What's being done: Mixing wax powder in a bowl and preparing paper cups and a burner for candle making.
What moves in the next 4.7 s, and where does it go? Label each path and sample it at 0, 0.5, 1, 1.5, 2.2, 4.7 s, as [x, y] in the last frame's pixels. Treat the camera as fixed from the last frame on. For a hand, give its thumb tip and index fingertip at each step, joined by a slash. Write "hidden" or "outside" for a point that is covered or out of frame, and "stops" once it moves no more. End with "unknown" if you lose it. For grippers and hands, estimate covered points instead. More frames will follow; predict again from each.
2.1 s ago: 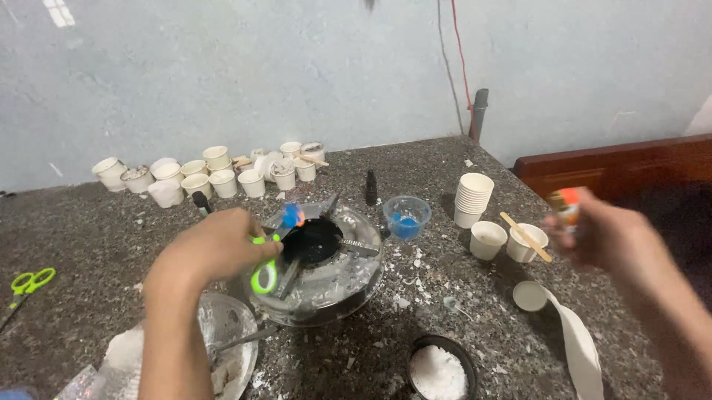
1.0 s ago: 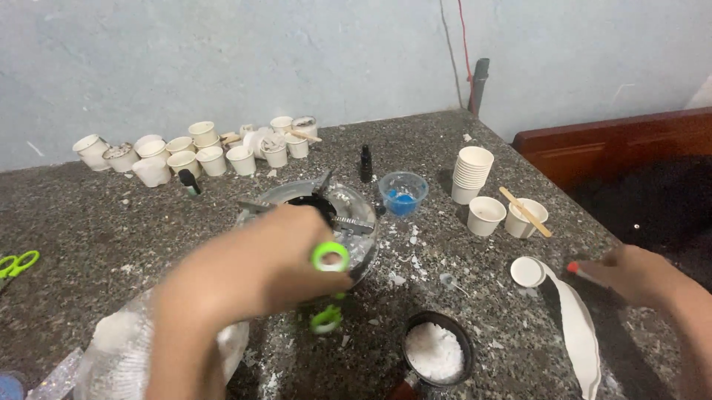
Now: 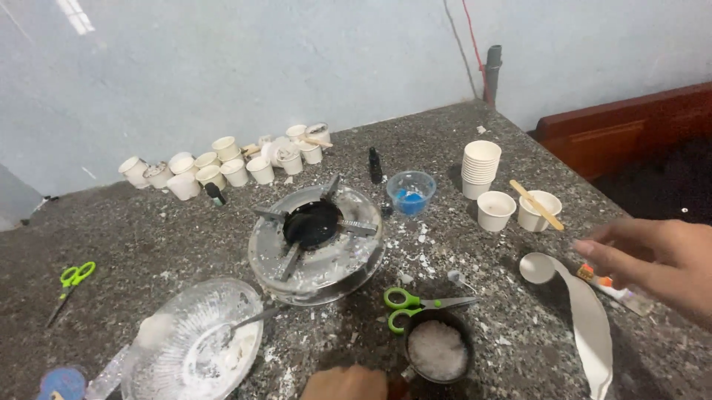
small black pan of wax powder: [437, 348] [321, 221] stops
left hand: [396, 393]/outside [284, 281]/[283, 290] [282, 250]/[286, 249] [291, 240]/[287, 238] [114, 205]/[101, 170] [236, 246]/[205, 257]
right hand: [577, 244]/[582, 262] [606, 259]/[611, 275] [595, 272]/[601, 282] [582, 275]/[587, 289] [590, 274]/[595, 286] [534, 48]/[511, 71]

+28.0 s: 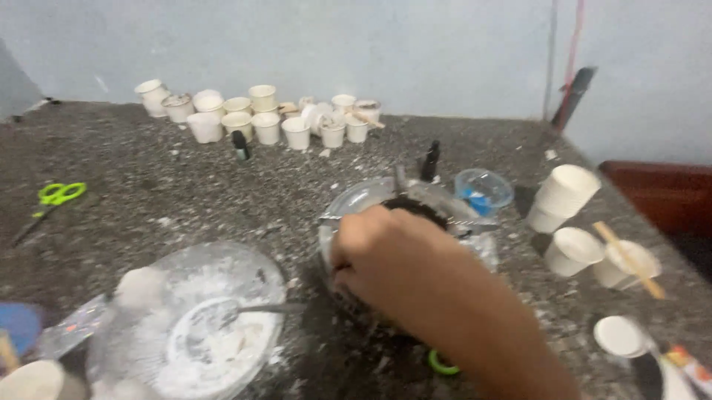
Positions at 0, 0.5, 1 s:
right hand: [350, 273]/[369, 286] [357, 279]/[362, 296] [335, 267]/[347, 279]

